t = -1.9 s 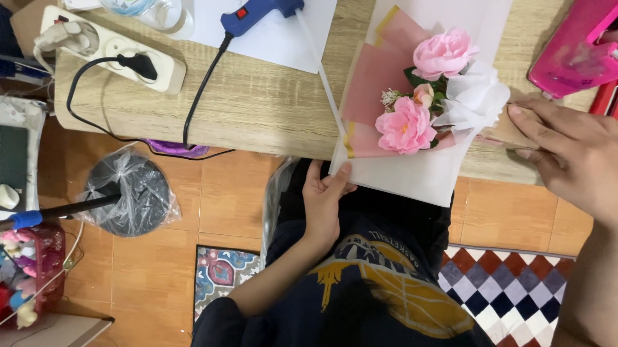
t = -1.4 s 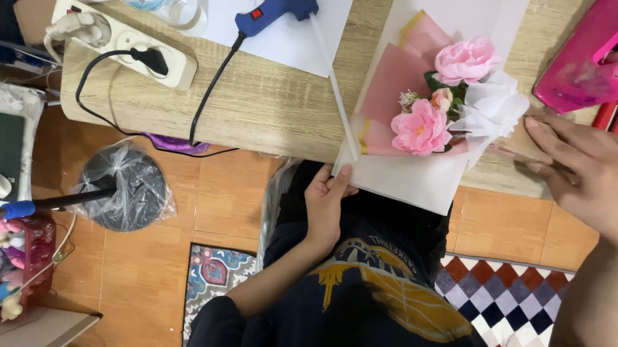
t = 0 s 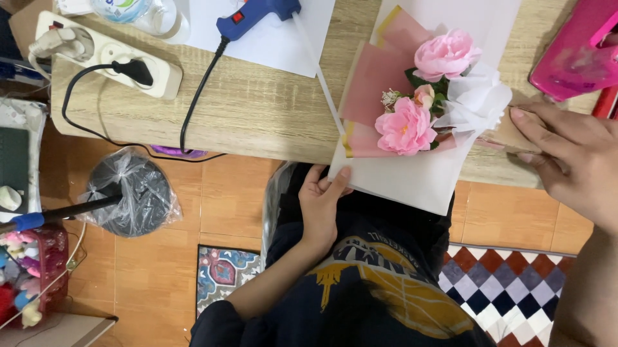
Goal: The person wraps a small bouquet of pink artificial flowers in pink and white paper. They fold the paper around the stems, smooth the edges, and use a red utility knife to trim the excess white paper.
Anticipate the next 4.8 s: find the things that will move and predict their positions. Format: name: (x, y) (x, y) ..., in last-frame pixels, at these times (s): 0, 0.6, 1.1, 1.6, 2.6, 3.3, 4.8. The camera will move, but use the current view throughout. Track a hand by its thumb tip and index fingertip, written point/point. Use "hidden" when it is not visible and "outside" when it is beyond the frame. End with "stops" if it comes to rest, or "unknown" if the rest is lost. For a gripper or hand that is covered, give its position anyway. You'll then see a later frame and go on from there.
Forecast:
pink flower bouquet with cardboard base: (439, 96) (441, 97) (436, 98) (444, 85) (434, 87) (452, 72) (455, 43)
white wrapping paper sheet: (408, 175) (406, 173) (407, 171) (406, 158) (388, 160) (382, 163) (401, 141)
left hand: (345, 170)/(338, 157) (336, 170)/(336, 161) (341, 176)/(325, 168) (340, 177)/(336, 172) (457, 236)/(464, 169) (443, 175)/(473, 162) (442, 175)/(476, 159)
right hand: (524, 143)/(516, 111) (529, 140)/(515, 111) (522, 144)/(517, 110) (532, 145)/(533, 105) (512, 147)/(505, 110) (518, 145)/(514, 113) (513, 138)/(525, 95)

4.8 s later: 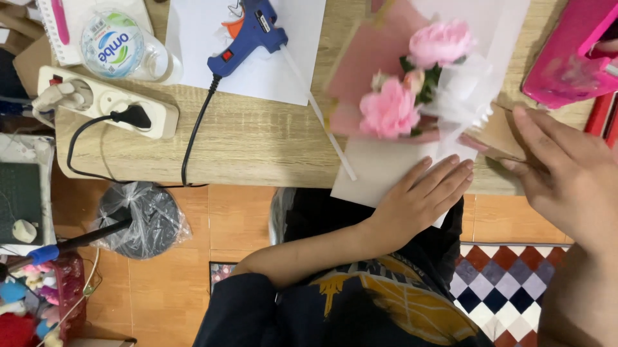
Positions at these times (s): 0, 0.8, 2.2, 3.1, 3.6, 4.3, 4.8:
pink flower bouquet with cardboard base: (433, 85) hidden (544, 8) stops
white wrapping paper sheet: (396, 159) (406, 75) (420, 45) (425, 31) (415, 35) (420, 48) (423, 54)
left hand: (440, 190)/(471, 174) (452, 215)/(469, 142) outside outside outside outside outside
right hand: (507, 152)/(513, 112) (481, 11)/outside (480, 30)/outside (491, 32)/(494, 22) (466, 110)/(470, 101) (478, 102)/(491, 91) (480, 102)/(499, 85)

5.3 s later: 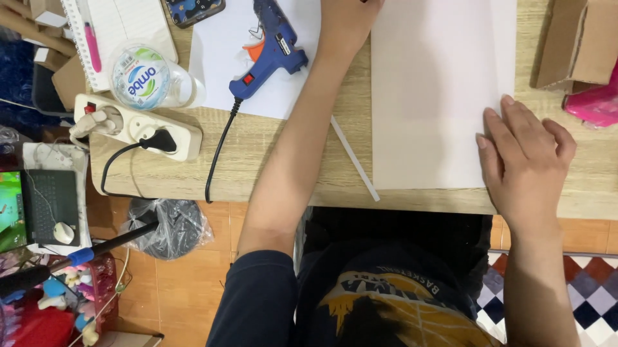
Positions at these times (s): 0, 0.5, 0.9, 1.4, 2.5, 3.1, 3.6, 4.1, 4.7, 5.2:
white wrapping paper sheet: (441, 82) (440, 76) (438, 71) (441, 69) (429, 76) (431, 72) (440, 76) (438, 75) (440, 68) (439, 68)
left hand: (374, 0)/(361, 8) outside/(356, 6) outside (365, 5)/outside (506, 6)/outside (504, 7)/outside (507, 8)/outside (509, 7)/outside (481, 53)/(499, 18) (494, 120)/(504, 44)
right hand: (486, 131)/(488, 114) (484, 133)/(488, 102) (484, 138)/(491, 99) (484, 140)/(490, 100) (484, 140)/(491, 104) (455, 80)/(520, 35) (440, 213)/(508, 155) (434, 219)/(500, 171) (434, 219)/(501, 169) outside

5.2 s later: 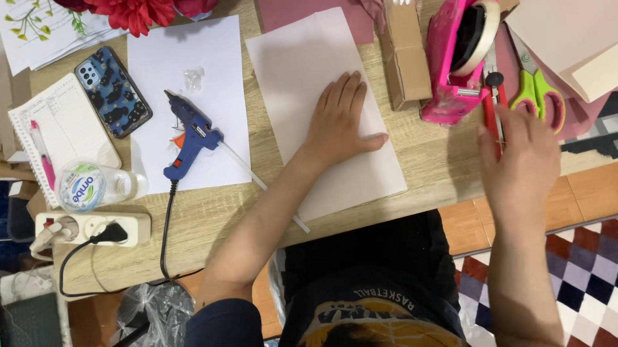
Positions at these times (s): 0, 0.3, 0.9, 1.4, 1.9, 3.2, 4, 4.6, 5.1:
white wrapping paper sheet: (326, 114) (325, 113) (321, 120) (323, 120) (323, 120) (328, 141) stops
red utility knife: (494, 101) (492, 101) (469, 225) (431, 244) (408, 220) (411, 246) (416, 254) (416, 246) (413, 242)
left hand: (383, 139)/(362, 86) (389, 149)/(363, 86) (392, 153)/(361, 87) (392, 151)/(362, 86) (392, 154)/(363, 85) (402, 195)/(375, 114) stops
right hand: (474, 133)/(491, 113) (490, 108)/(506, 96) (481, 240)/(478, 227) (436, 258)/(431, 235) (400, 227)/(404, 182) (400, 258)/(428, 220) (406, 265)/(431, 227) (409, 260)/(435, 220) (404, 254)/(427, 214)

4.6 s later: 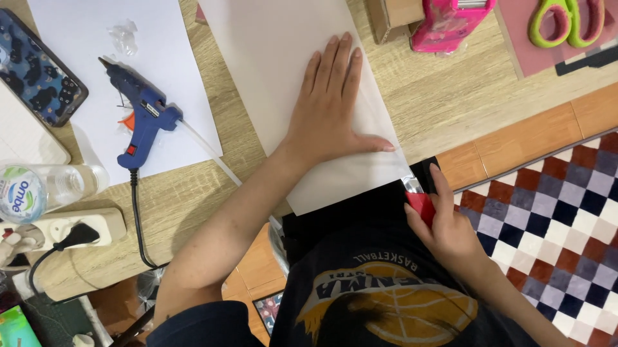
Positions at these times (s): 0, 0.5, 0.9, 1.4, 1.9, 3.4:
white wrapping paper sheet: (303, 94) (304, 93) (302, 93) (302, 93) (310, 99) (319, 119)
left hand: (398, 151)/(358, 51) (397, 151)/(359, 51) (397, 152)/(357, 52) (398, 153)/(356, 51) (401, 167)/(367, 69) (400, 158)/(375, 93)
right hand: (410, 215)/(435, 169) (404, 210)/(426, 163) (409, 214)/(431, 167) (409, 210)/(431, 165) (402, 226)/(429, 171) (413, 221)/(415, 178)

